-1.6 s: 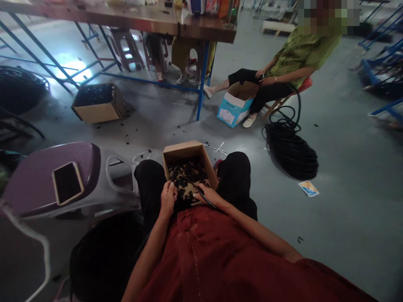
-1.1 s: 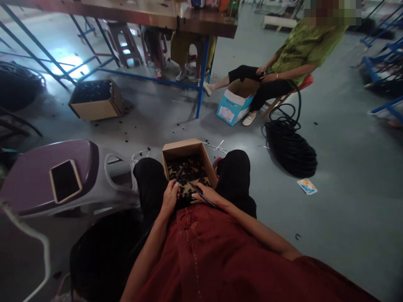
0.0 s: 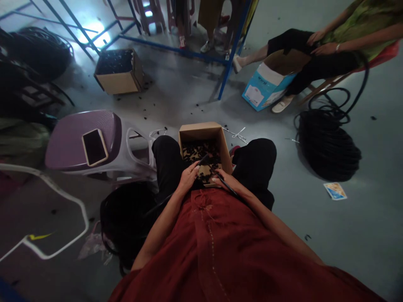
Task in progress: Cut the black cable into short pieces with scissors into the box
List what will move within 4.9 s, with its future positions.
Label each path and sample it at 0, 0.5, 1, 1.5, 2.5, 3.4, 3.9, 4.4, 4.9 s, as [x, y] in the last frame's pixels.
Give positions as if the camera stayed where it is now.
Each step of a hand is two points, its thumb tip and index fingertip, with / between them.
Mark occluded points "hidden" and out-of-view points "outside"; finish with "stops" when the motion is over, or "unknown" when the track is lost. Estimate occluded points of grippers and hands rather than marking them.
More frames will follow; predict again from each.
left hand: [199, 167]/[200, 162] [199, 167]/[200, 162] [201, 169]/[202, 163] [201, 167]/[204, 169] [203, 165]/[203, 169] [202, 166]/[204, 169] [202, 168]/[203, 166] [199, 170]/[200, 166] [200, 168]/[202, 174]

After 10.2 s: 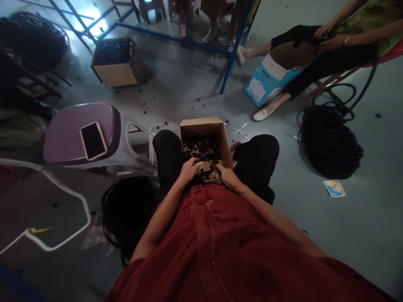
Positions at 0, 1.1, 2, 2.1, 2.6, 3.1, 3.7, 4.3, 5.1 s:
black-handled scissors: [217, 170] hidden [252, 132] [248, 133] [241, 137] [232, 145] [231, 132] [216, 141] [209, 132]
black cable: [200, 159] [208, 165] [205, 164] [205, 165] [213, 162] [222, 167] [207, 151] [201, 149] [201, 140]
left hand: [201, 163]/[201, 163] [203, 166]/[206, 167] [178, 186]/[180, 183] [178, 186]/[180, 183] [203, 176]/[205, 174] [214, 176]/[219, 172] [197, 161]/[199, 161] [198, 153]/[197, 151] [200, 142]/[201, 144]

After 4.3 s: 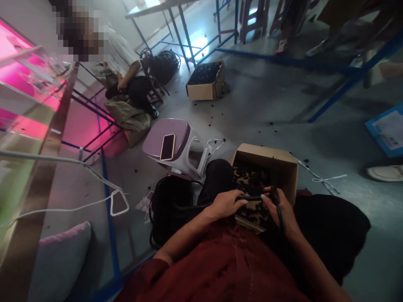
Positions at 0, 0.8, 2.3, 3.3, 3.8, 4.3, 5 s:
black-handled scissors: [276, 200] [270, 182] [255, 213] [255, 212] [256, 217] stops
black cable: [252, 198] [255, 186] [236, 176] [244, 187] [248, 192] [250, 195] [247, 201]
left hand: [246, 202]/[246, 197] [253, 190]/[254, 189] [234, 183]/[238, 177] [241, 192]/[242, 188] [245, 195]/[246, 192] [246, 198]/[247, 194] [245, 202]/[246, 199]
right hand: [263, 196]/[266, 191] [260, 184]/[263, 180] [247, 212]/[248, 209] [251, 218]/[249, 211] [251, 218]/[251, 209] [251, 218]/[251, 209] [255, 223]/[251, 217]

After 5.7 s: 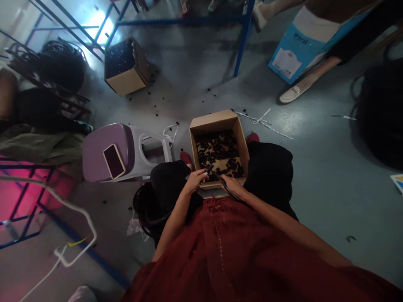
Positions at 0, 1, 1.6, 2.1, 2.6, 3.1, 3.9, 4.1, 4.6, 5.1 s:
black-handled scissors: [222, 181] [222, 180] [224, 171] [229, 170] [225, 172] [222, 180] stops
black cable: [210, 172] [210, 174] [217, 178] [219, 181] [211, 172] [204, 163] [207, 167] stops
left hand: [208, 174]/[209, 170] [208, 174]/[208, 170] [220, 186]/[218, 173] [218, 188]/[220, 183] unknown
right hand: [223, 186]/[220, 182] [223, 184]/[220, 181] [220, 179]/[220, 175] [223, 176]/[224, 171] [221, 175]/[222, 172] [217, 183]/[217, 177] stops

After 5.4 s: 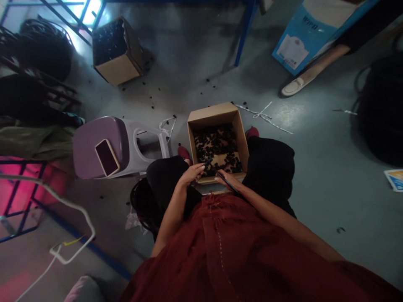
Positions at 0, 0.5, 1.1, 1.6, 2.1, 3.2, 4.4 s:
black cable: [207, 165] [207, 165] [206, 166] [207, 167] [213, 173] [213, 196] [215, 191]
left hand: [205, 167]/[207, 164] [205, 167]/[207, 169] [205, 167]/[205, 171] [205, 167]/[205, 170] [211, 178]/[214, 177] [206, 207]/[209, 202] [211, 199]/[211, 193]

